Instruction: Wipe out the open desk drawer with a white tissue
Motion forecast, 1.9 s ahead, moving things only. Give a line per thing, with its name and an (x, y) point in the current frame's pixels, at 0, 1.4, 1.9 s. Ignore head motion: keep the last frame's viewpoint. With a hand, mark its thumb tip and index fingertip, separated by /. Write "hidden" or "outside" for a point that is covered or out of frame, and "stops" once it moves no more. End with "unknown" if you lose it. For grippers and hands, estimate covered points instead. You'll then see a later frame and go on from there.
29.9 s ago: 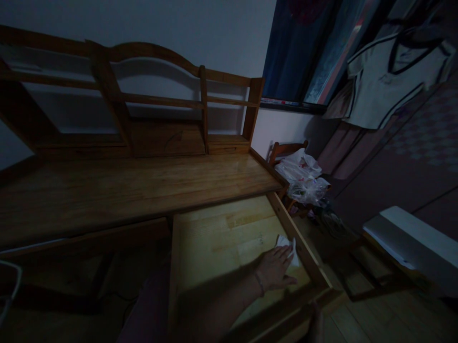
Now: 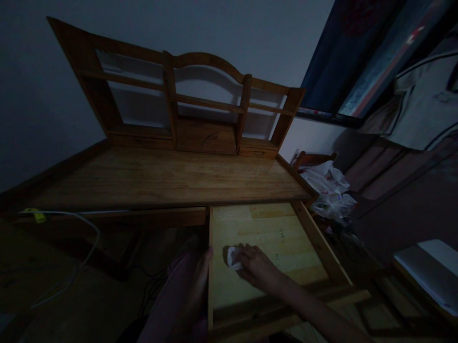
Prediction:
white tissue: (234, 257) (262, 242) (266, 244)
left hand: (219, 249)/(220, 249) (211, 247)/(209, 244) (216, 246)/(219, 245)
right hand: (241, 273)/(234, 263) (264, 243)/(267, 238) (270, 244)/(269, 239)

